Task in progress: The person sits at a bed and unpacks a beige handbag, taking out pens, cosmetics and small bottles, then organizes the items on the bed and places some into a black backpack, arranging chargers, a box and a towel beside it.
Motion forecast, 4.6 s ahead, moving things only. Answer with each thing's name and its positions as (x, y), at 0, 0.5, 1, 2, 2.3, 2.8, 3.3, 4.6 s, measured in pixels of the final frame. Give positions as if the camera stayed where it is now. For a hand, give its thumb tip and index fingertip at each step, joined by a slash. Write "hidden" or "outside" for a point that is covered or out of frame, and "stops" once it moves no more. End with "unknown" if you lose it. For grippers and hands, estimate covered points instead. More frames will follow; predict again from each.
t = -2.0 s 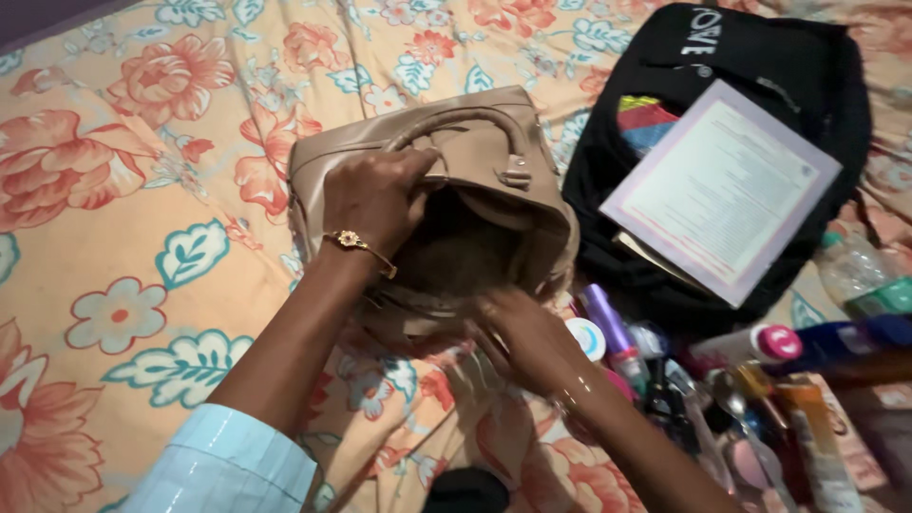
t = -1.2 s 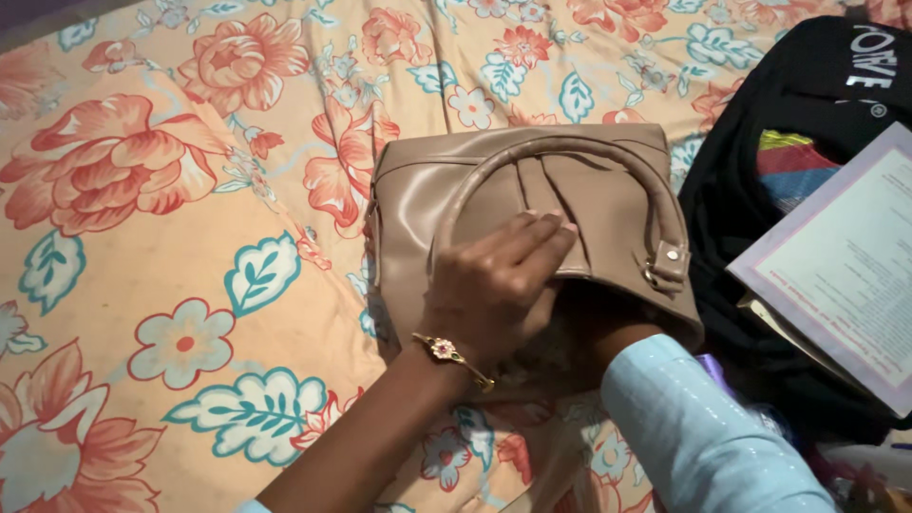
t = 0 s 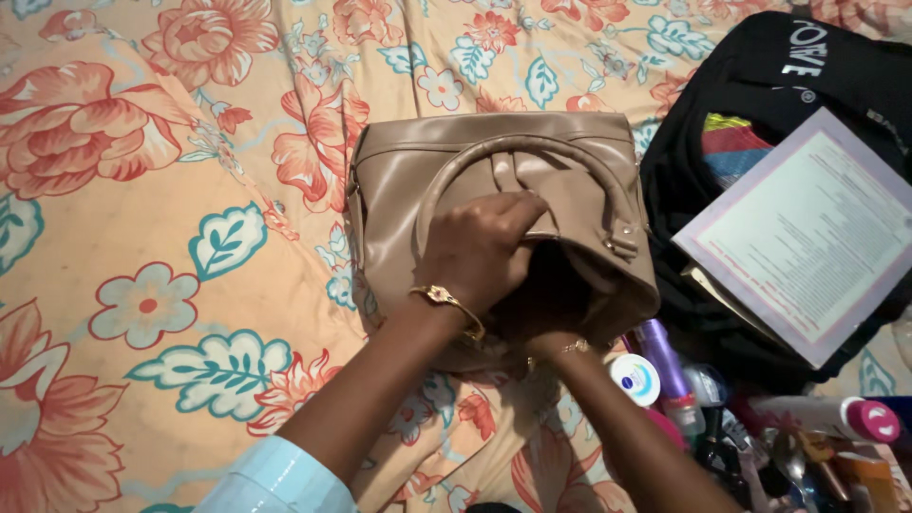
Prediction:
beige handbag: (499, 232) (509, 236) (525, 225) (573, 167) (592, 143) (540, 135) (556, 117) outside
left hand: (519, 247)/(540, 210) (517, 292)/(530, 269) (510, 352)/(539, 269) (452, 232)/(476, 177) (486, 155)/(495, 120) (422, 109)/(425, 76) (465, 161)/(443, 111) (395, 68)/(395, 58)
right hand: (506, 283)/(516, 279) (550, 365)/(556, 352) (572, 338)/(576, 337) (636, 174)/(636, 165) (690, 96)/(699, 96) (629, 156)/(699, 97) (513, 170)/(525, 166) (566, 22)/(573, 5)

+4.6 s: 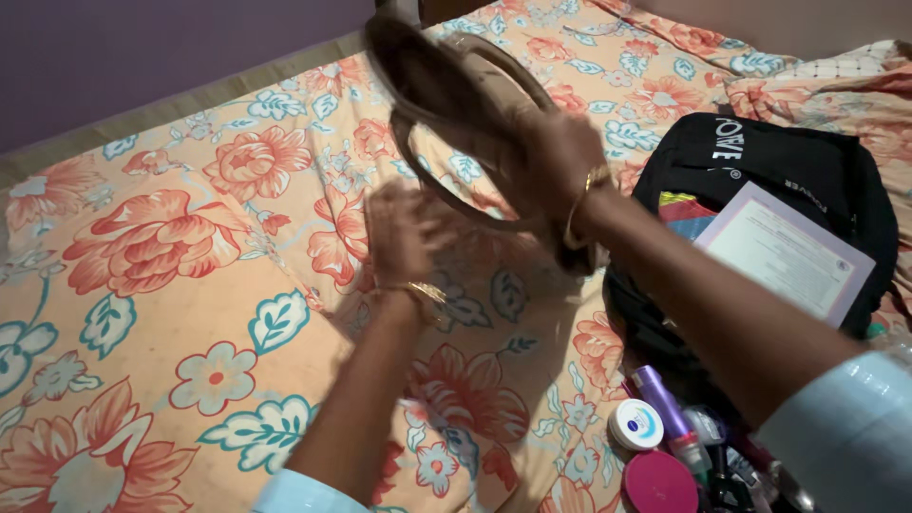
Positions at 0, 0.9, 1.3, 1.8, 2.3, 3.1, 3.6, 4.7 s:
beige handbag: (477, 128) (483, 295) (480, 298) (469, 292) (467, 298) (465, 302) (467, 294) (477, 292)
blue and yellow glue tube: hidden hidden hidden hidden hidden hidden (562, 326) outside
clear pen with red cap: hidden hidden hidden hidden hidden hidden (611, 330) outside
left hand: (397, 194)/(397, 186) (488, 345)/(488, 318) (481, 339)/(485, 323) (470, 292)/(467, 287) (465, 310)/(463, 309) (462, 324)/(455, 316) (463, 347)/(455, 333) (766, 508)/(769, 486)
right hand: (515, 154)/(519, 143) (550, 371)/(529, 347) (550, 393)/(525, 358) (510, 379)/(485, 354) (462, 343)/(463, 343) (502, 357)/(487, 331) (579, 328)/(577, 312) (822, 494)/(787, 491)

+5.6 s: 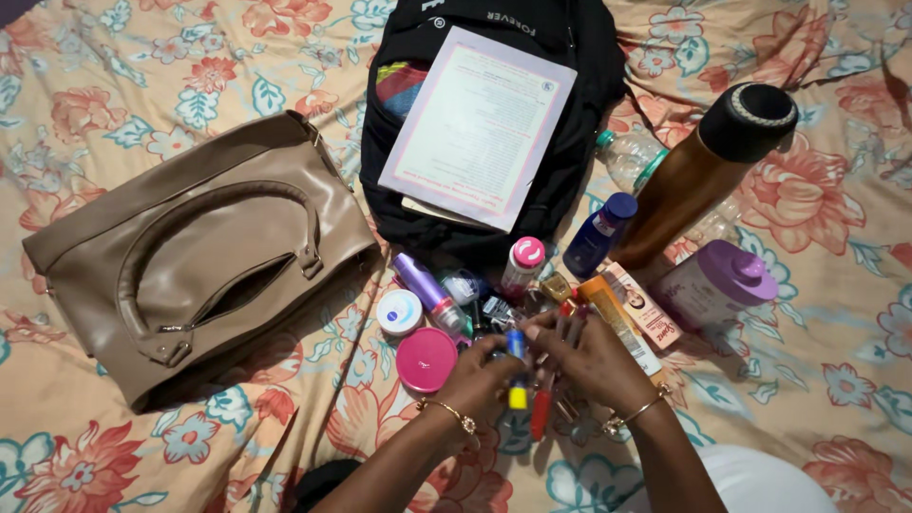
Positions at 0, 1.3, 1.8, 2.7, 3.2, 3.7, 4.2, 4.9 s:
blue and yellow glue tube: (517, 368) (498, 384) (497, 356) (506, 380) (507, 384) (507, 384) (507, 384) hidden
clear pen with red cap: (546, 385) (533, 371) (528, 337) (530, 393) (540, 395) (537, 379) (537, 379) hidden
left hand: (520, 366)/(520, 348) (497, 349)/(491, 326) (529, 384)/(535, 385) (504, 384)/(507, 376) (433, 334)/(434, 324) (243, 284)/(234, 267) (211, 300)/(201, 300) (179, 274)/(167, 274)
right hand: (536, 333)/(529, 337) (537, 347)/(526, 340) (530, 326)/(520, 322) (537, 367)/(549, 381) (540, 368)/(560, 363) (540, 366)/(565, 365) (278, 347)/(291, 333) (237, 321)/(257, 309)

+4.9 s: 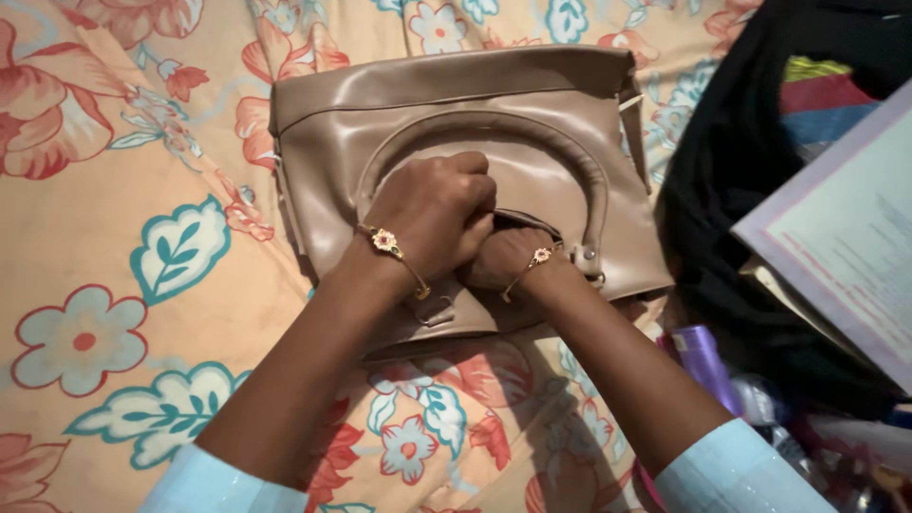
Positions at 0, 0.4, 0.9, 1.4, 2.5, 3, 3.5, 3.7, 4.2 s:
bunch of blue and red pens: hidden hidden hidden hidden hidden (517, 271) (598, 241) (635, 226) (594, 297)
left hand: (492, 217)/(479, 210) (491, 225)/(482, 215) (447, 254)/(437, 238) (453, 254)/(452, 220) (460, 260)/(448, 238) (453, 261)/(447, 242) (450, 266)/(443, 251) (458, 269)/(445, 256) (584, 322)/(586, 316)
right hand: (462, 266)/(479, 258) (444, 252)/(434, 230) (465, 260)/(470, 247) (491, 275)/(496, 269) (495, 273)/(491, 251) (521, 297)/(516, 251) (604, 235)/(611, 220) (683, 194)/(679, 188) (629, 241)/(605, 237)

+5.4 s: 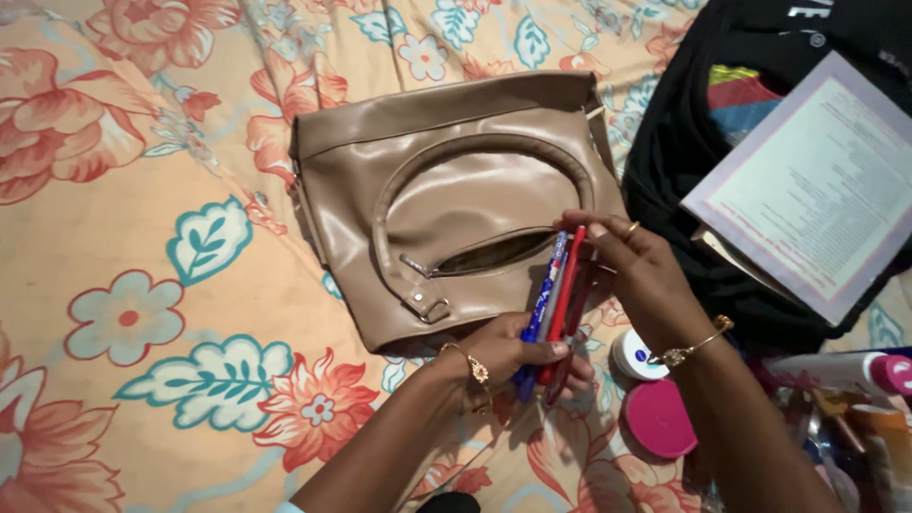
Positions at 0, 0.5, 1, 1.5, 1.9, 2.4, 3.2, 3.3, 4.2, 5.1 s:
bunch of blue and red pens: (556, 311) (570, 322) (685, 390) outside outside outside outside outside outside outside
left hand: (563, 348)/(576, 342) (584, 359)/(594, 347) (679, 435)/(683, 433) outside outside outside outside/(831, 510) outside (726, 372)/(712, 355) (487, 243)/(477, 237)
right hand: (595, 231)/(567, 224) (614, 278)/(609, 237) (688, 399)/(651, 402) outside outside outside outside outside outside (652, 394)/(640, 364)

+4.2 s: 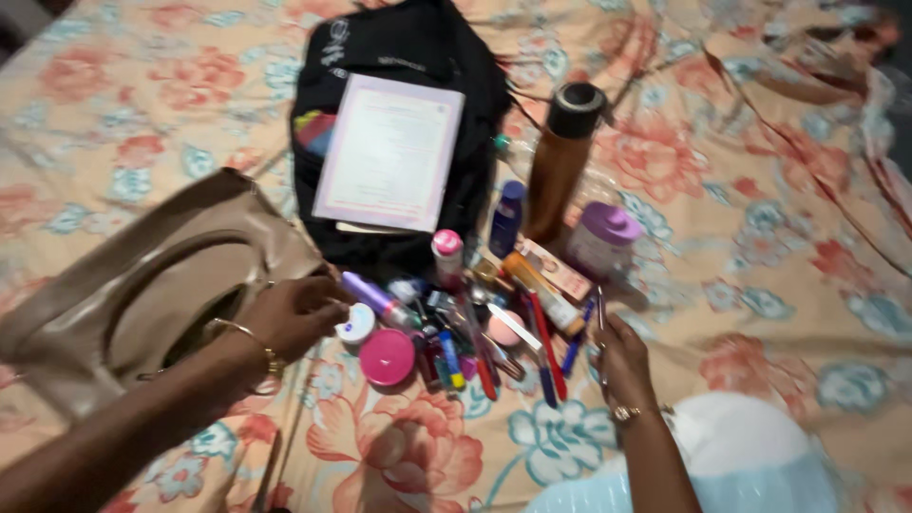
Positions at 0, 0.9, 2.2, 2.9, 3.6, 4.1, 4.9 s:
beige handbag: (160, 299) (167, 310) (160, 314) (161, 308) (110, 317) stops
bunch of metal keys: hidden hidden hidden hidden (191, 326) (213, 309) (274, 320)
left hand: (343, 316)/(348, 308) (159, 331)/(149, 331) (130, 330)/(119, 332) (131, 333)/(121, 336) (135, 336)/(128, 337) (173, 308)/(186, 303) (255, 334)/(273, 337)
right hand: (598, 333)/(600, 321) (281, 364)/(272, 348) (197, 353)/(209, 353) (207, 343)/(214, 334) (181, 342)/(166, 334) (222, 287)/(222, 278) (283, 292)/(281, 289)

